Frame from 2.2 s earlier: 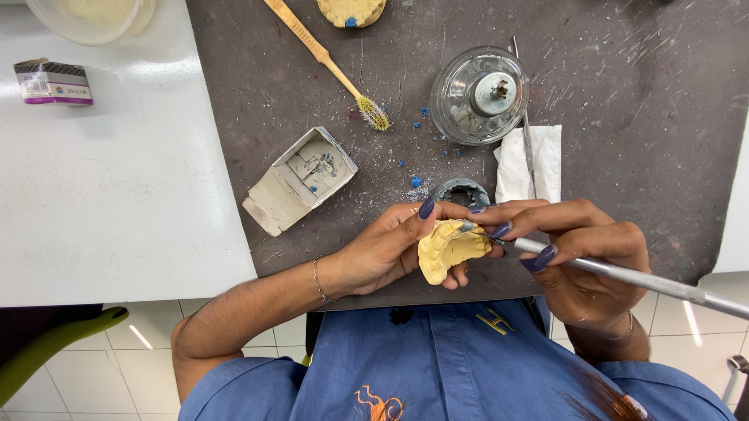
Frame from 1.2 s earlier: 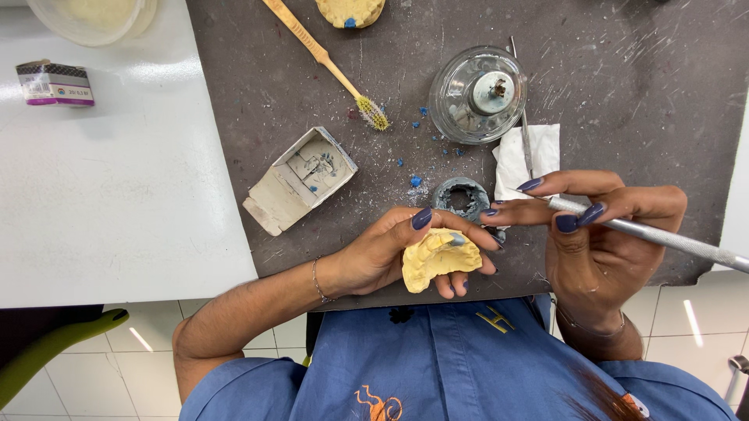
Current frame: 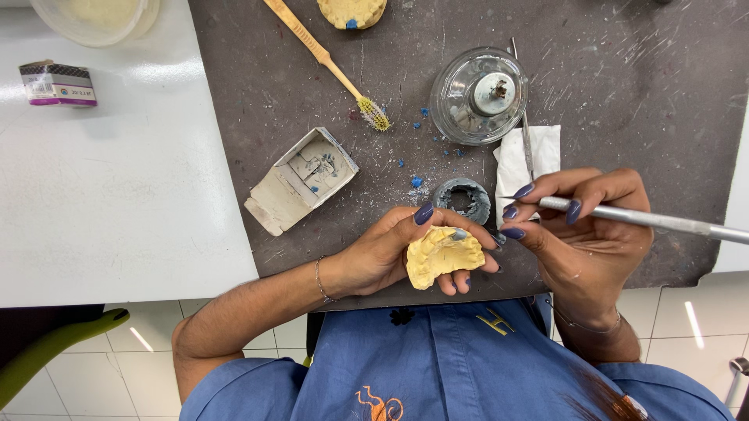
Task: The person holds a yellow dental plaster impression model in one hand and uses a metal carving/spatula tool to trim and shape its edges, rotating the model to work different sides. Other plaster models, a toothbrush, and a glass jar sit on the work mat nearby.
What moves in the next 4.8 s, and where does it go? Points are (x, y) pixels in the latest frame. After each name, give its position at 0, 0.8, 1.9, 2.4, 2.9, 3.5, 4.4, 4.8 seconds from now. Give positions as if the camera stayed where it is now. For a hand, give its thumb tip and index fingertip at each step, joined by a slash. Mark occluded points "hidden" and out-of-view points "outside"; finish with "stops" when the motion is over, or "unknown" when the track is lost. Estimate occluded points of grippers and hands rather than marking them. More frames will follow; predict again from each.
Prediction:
metal craft knife: (626, 216) (626, 239) (609, 264) (610, 261) (624, 233) (652, 272) (623, 287) (621, 302)
left hand: (422, 210)/(479, 247) (426, 214)/(487, 227) (432, 214)/(489, 226) (430, 214)/(491, 227) (427, 216)/(492, 233) (450, 306)/(460, 219) stops
right hand: (521, 215)/(577, 201) (554, 218)/(570, 206) (524, 254)/(534, 239) (527, 252)/(536, 239) (547, 221)/(559, 208) (588, 266)/(597, 246) (557, 291)/(556, 274) (550, 297)/(551, 280)

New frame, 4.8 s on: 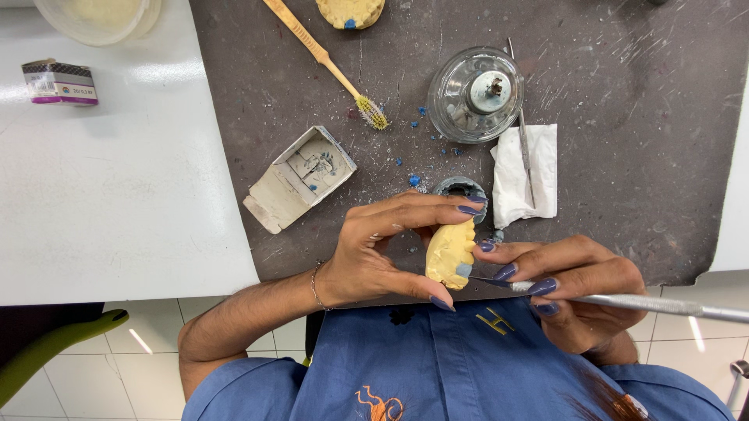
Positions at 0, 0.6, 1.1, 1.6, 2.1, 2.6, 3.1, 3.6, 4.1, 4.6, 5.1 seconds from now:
yellow dental plaster model with grey-blue wax tooth: (449, 254) (448, 250) (447, 250) (451, 255) (452, 249) (452, 247) (451, 247) (453, 245) (439, 237) (447, 245) (449, 245)
metal craft knife: (618, 301) (613, 298) (612, 298) (617, 285) (617, 297) (616, 299) (613, 292) (613, 279) (645, 273) (659, 284) (589, 257)
left hand: (445, 303)/(456, 221) (450, 301)/(452, 216) (450, 300)/(454, 215) (445, 306)/(459, 221) (449, 299)/(457, 216) (451, 296)/(451, 215) (451, 295)/(454, 213) (453, 292)/(458, 213) (459, 280)/(442, 198) (415, 240)/(469, 198) (414, 209)/(475, 190)
right hand: (547, 296)/(548, 279) (534, 292)/(533, 285) (533, 292)/(536, 282) (541, 287)/(543, 272) (544, 292)/(549, 276) (539, 290)/(546, 277) (538, 289)/(535, 284) (542, 276)/(542, 265) (618, 294)/(604, 256) (642, 305)/(625, 261) (519, 245)/(571, 239)

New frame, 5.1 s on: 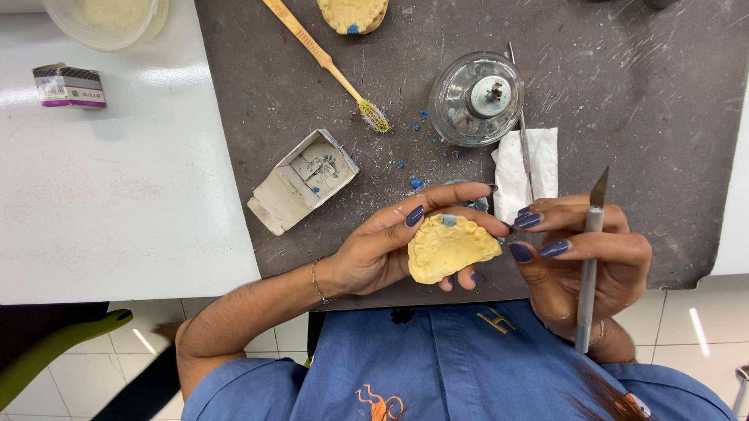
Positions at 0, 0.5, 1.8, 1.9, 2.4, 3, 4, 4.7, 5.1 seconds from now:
yellow dental plaster model with grey-blue wax tooth: (451, 247) (463, 242) (448, 210) (442, 212) (452, 239) (449, 248) (450, 251) (449, 265) (450, 265)
metal craft knife: (590, 260) (592, 252) (517, 249) (515, 247) (604, 293) (626, 280) (614, 263) stops
left hand: (416, 212)/(477, 193) (425, 224)/(483, 197) (410, 212)/(453, 167) (406, 207)/(446, 182) (436, 270)/(443, 217) (450, 282)/(431, 238) (449, 285)/(452, 230) (462, 299)/(438, 261) (462, 303)/(439, 257)
right hand: (521, 247)/(572, 241) (533, 240)/(588, 227) (442, 261)/(500, 227) (445, 245)/(494, 218) (576, 294)/(585, 265) (556, 268)/(554, 253) (531, 260)/(544, 247) (537, 260)/(550, 248) (534, 261)/(544, 251)

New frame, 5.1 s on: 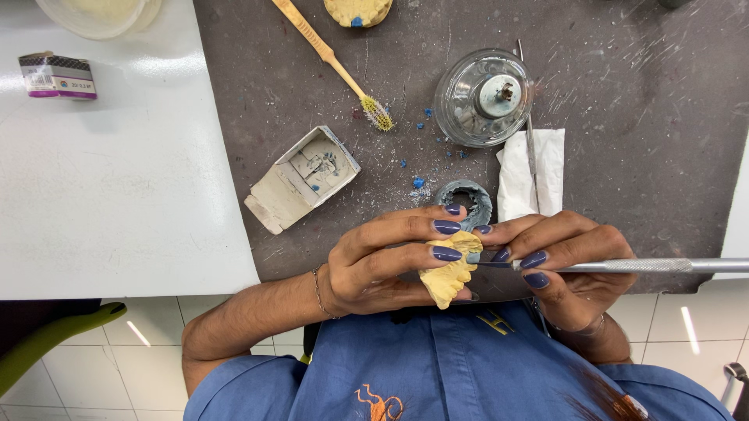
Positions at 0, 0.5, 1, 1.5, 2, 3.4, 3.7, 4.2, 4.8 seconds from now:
metal craft knife: (614, 265) (614, 266) (619, 242) (632, 265) (615, 263) (614, 261) (613, 261) (608, 254) (613, 225)
left hand: (462, 305)/(440, 259) (463, 303)/(441, 254) (460, 297)/(441, 261) (461, 306)/(435, 258) (461, 306)/(441, 260) (460, 303)/(442, 261) (462, 305)/(442, 260) (462, 305)/(435, 256) (461, 299)/(426, 252)
right hand: (535, 264)/(546, 253) (533, 262)/(543, 251) (557, 263)/(554, 249) (583, 287)/(582, 247) (539, 267)/(545, 253) (544, 265)/(548, 254) (539, 264)/(545, 256) (534, 261)/(542, 248) (582, 257)/(562, 241)

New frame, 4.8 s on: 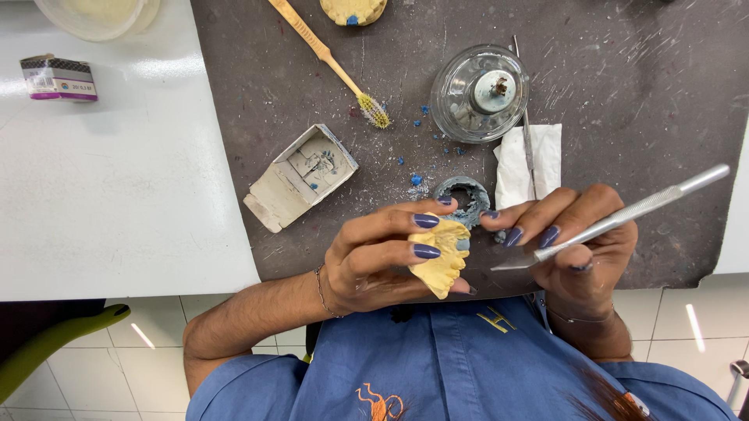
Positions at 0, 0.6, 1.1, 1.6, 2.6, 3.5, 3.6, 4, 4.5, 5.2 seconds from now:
yellow dental plaster model with grey-blue wax tooth: (440, 255) (442, 247) (446, 258) (448, 265) (449, 262) (448, 263) (448, 263) (448, 261) (449, 266) (450, 268)
metal craft knife: (612, 220) (638, 223) (624, 248) (613, 245) (614, 240) (612, 244) (611, 245) (613, 240) (610, 240) (608, 236)
left hand: (461, 296)/(424, 249) (452, 287)/(409, 249) (445, 298)/(426, 239) (438, 301)/(430, 235) (433, 289)/(434, 221) (434, 292)/(433, 224) (435, 292)/(434, 224) (434, 291)/(433, 223) (438, 303)/(438, 237) (443, 305)/(441, 241)
right hand: (581, 252)/(561, 236) (635, 236)/(604, 216) (547, 247)/(554, 239) (537, 258)/(551, 255) (539, 254)/(552, 253) (535, 251)/(549, 258) (535, 251)/(550, 259) (539, 253)/(548, 255) (532, 252)/(546, 254) (531, 258)/(542, 253)

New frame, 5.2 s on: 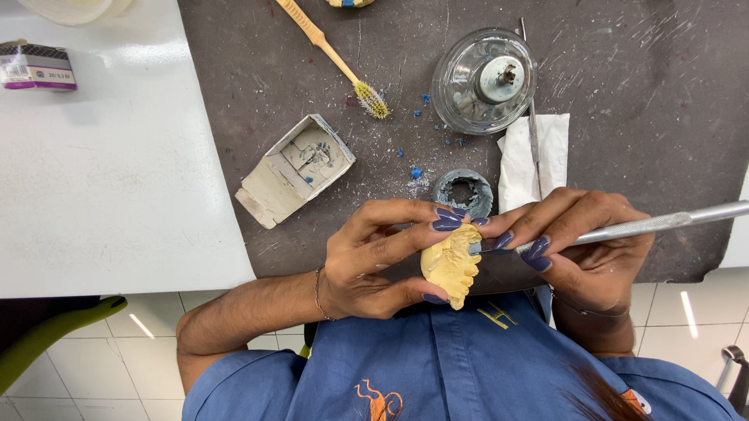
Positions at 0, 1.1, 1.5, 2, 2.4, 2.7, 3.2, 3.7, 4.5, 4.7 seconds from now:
yellow dental plaster model with grey-blue wax tooth: (451, 263) (439, 252) (439, 248) (443, 254) (461, 245) (477, 203) (467, 218) (470, 243) (484, 264) hidden
metal craft knife: (614, 230) (652, 195) (633, 210) (627, 243) (673, 273) (654, 213) (635, 213) (608, 320) (620, 355) (620, 353)
left hand: (443, 300)/(442, 236) (455, 281)/(414, 235) (457, 273)/(410, 234) (455, 290)/(412, 219) (455, 280)/(462, 210) (420, 220)/(462, 181) (428, 231)/(468, 182) (442, 265)/(481, 211) (448, 298)/(479, 248) unknown
right hand: (534, 253)/(545, 247) (630, 220)/(595, 205) (578, 218)/(574, 198) (601, 260)/(587, 227) (644, 265)/(648, 239) (597, 218)/(590, 191) (548, 209)/(579, 189) (526, 292)/(549, 269) (542, 337)/(573, 311) (539, 335)/(571, 312)

